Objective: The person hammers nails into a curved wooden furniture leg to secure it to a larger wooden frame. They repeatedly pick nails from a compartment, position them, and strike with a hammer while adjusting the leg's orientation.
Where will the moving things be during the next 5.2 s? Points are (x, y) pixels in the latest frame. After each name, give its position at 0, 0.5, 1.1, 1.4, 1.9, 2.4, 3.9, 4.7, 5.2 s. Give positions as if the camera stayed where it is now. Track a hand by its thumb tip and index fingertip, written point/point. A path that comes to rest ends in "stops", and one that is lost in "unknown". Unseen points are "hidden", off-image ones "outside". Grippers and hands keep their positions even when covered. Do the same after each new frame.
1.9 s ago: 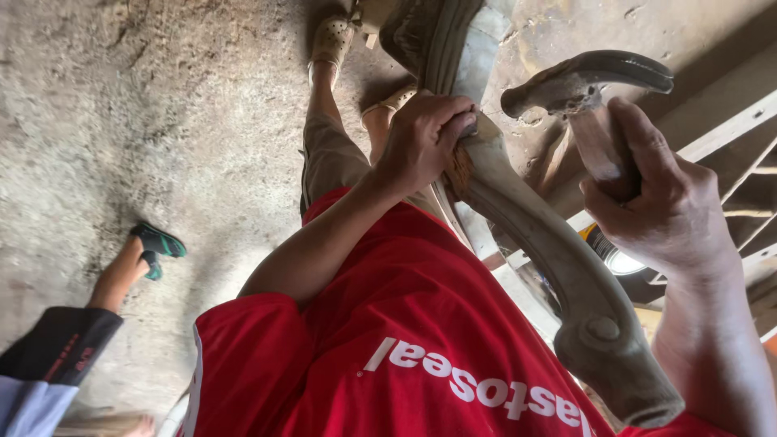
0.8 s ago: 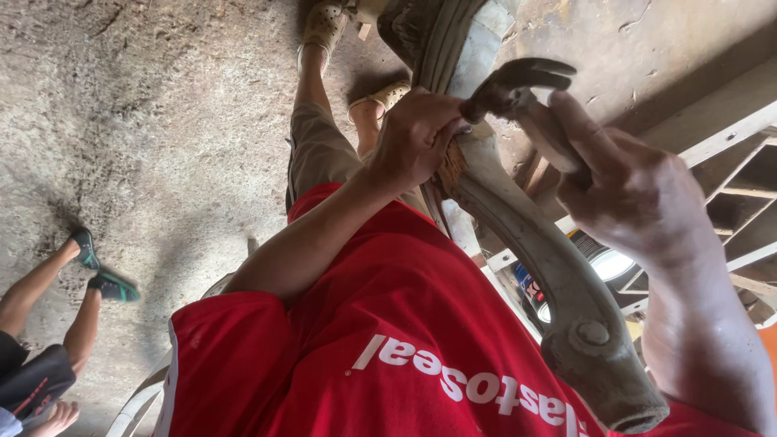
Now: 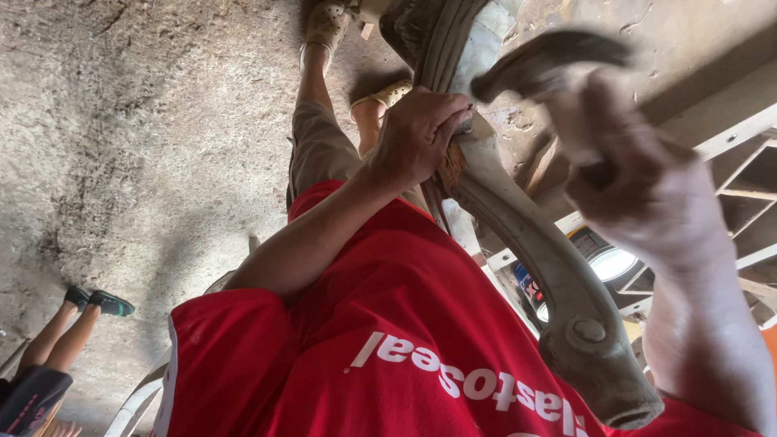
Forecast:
claw hammer with wooden handle: (571, 112) (576, 111) (543, 104) (591, 74) (564, 90) (606, 77) (718, 29) (582, 172) (552, 199)
curved wooden furniture leg: (546, 252) (546, 252) (547, 247) (544, 249) (546, 245) (557, 257) (550, 266) (533, 238) (515, 251)
left hand: (467, 114)/(470, 108) (469, 114)/(469, 108) (468, 105)/(461, 97) (467, 109)/(461, 99) (467, 106)/(459, 96) (497, 261)/(509, 174) (541, 245)/(560, 228) (472, 109)/(474, 83) (461, 115)/(456, 113)
right hand: (590, 155)/(576, 99) (597, 147)/(603, 66) (585, 140)/(572, 57) (603, 134)/(582, 51) (594, 126)/(574, 34) (627, 134)/(638, 51) (657, 111)/(661, 42) (535, 214)/(590, 143) (511, 237)/(573, 190)

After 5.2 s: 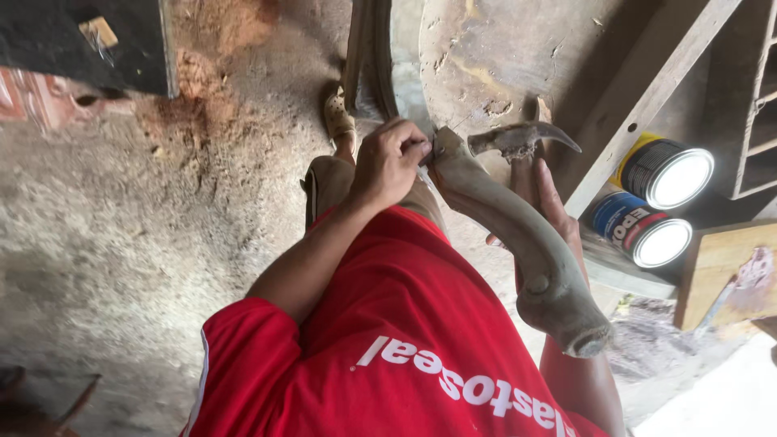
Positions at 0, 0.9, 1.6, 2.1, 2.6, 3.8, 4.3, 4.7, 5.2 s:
claw hammer with wooden handle: (524, 176) (547, 208) (559, 214) (549, 227) (488, 270) (462, 254) stops
curved wooden furniture leg: (524, 231) (507, 243) (473, 223) (480, 220) (442, 205) (497, 196) (508, 207) (507, 208) (491, 188)
left hand: (426, 148)/(420, 150) (499, 124)/(494, 120) (492, 141)/(487, 131) (502, 161)/(495, 155) (482, 160)/(474, 156) (491, 148)/(481, 144) (485, 143)/(477, 145) (486, 143)/(475, 145) (482, 143)/(481, 141)
right hand: (506, 224)/(540, 159) (526, 238)/(573, 185) (546, 242)/(578, 194) (530, 258)/(570, 215) (458, 287)/(512, 271) (432, 266)/(483, 261) (435, 267)/(486, 261) (434, 266)/(485, 259) (431, 261)/(485, 260)

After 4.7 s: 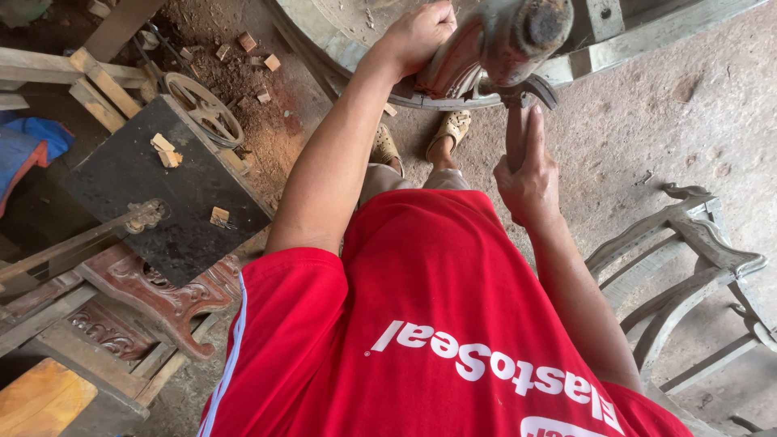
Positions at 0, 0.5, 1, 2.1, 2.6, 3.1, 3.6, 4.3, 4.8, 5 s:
claw hammer with wooden handle: (518, 124) (516, 123) (515, 130) (555, 126) outside outside outside outside outside (632, 24)
curved wooden furniture leg: (492, 39) (464, 39) (464, 44) (478, 48) (484, 38) stops
left hand: (451, 23)/(446, 35) (445, 27)/(447, 27) (436, 13)/(435, 23) (438, 23)/(438, 32) outside outside (404, 5)/outside (447, 25)/(432, 6) (422, 64)/(406, 38) (393, 64)/(392, 26)
right hand: (507, 160)/(541, 108) (501, 158)/(543, 109) (498, 161)/(542, 113) (535, 154)/(577, 92) outside outside outside outside outside (624, 61)/outside

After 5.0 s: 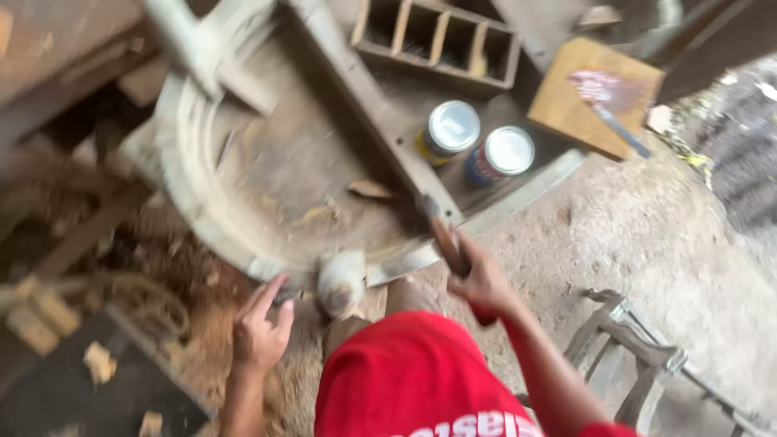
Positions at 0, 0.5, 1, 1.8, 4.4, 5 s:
claw hammer with wooden handle: (449, 246) (474, 330) (485, 354) (547, 112) (406, 79) (406, 79)
orange-handled pincers: hidden hidden hidden hidden (451, 65) (343, 203)
curved wooden furniture leg: (341, 282) (341, 282) (323, 250) (327, 265) (333, 272) (323, 256)
left hand: (288, 295)/(284, 270) (316, 229)/(317, 222) (314, 230)/(312, 229) (327, 242)/(308, 230) (347, 227)/(327, 236) (342, 230)/(322, 237)
right hand: (452, 270)/(457, 211) (471, 358)/(505, 332) (482, 374)/(513, 352) (555, 139)/(559, 91) (456, 51)/(438, 32) (354, 190)/(327, 216)

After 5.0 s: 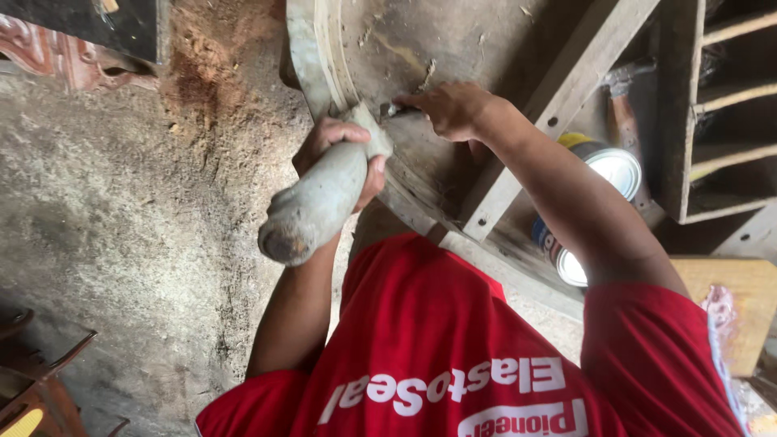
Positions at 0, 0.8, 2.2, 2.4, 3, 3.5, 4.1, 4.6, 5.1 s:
orange-handled pincers: (419, 109) (417, 109) (415, 118) (414, 116) (420, 111) (414, 124) (415, 119) (418, 140) (435, 124)
curved wooden furniture leg: (328, 188) (340, 196) (339, 188) (336, 185) (341, 180) (339, 189) (348, 186) (363, 197) (338, 194)
left hand: (383, 155)/(360, 137) (385, 156)/(357, 139) (385, 154)/(362, 134) (383, 159)/(361, 140) (384, 155)/(360, 138) (378, 158)/(352, 143) (387, 153)/(359, 137) (400, 148)/(370, 130) (384, 161)/(362, 135)
right hand: (443, 114)/(393, 97) (433, 115)/(382, 106) (436, 115)/(411, 112) (437, 113)/(437, 111) (459, 118)/(414, 103) (444, 132)/(433, 124) (447, 134)/(421, 115) (446, 160)/(423, 123) (457, 156)/(440, 132)

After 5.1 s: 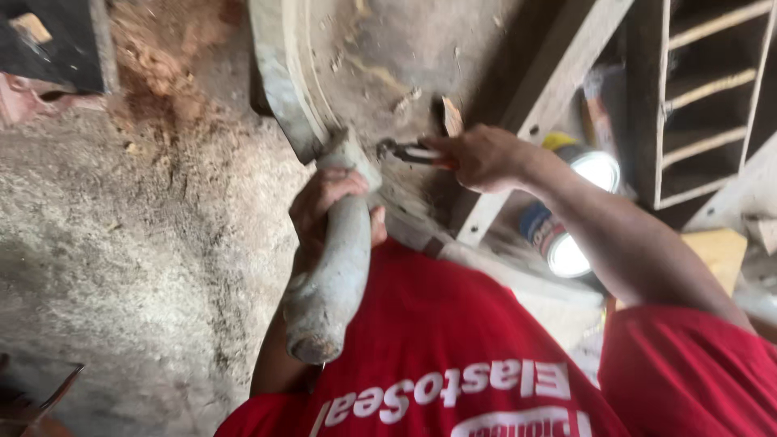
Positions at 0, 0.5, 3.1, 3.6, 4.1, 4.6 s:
claw hammer with wooden handle: (600, 121) (600, 121) hidden hidden (540, 316) (391, 336)
orange-handled pincers: (422, 154) (416, 139) (574, 125) (574, 125) hidden hidden
curved wooden furniture leg: (342, 249) (337, 238) (283, 215) (295, 214) (282, 188) (320, 153)
left hand: (383, 209)/(359, 192) (379, 202)/(357, 184) (309, 157)/(333, 145) (387, 127)/(389, 122) (379, 153)/(380, 151) (376, 138)/(378, 133)
right hand: (445, 176)/(424, 150) (450, 152)/(410, 135) unknown

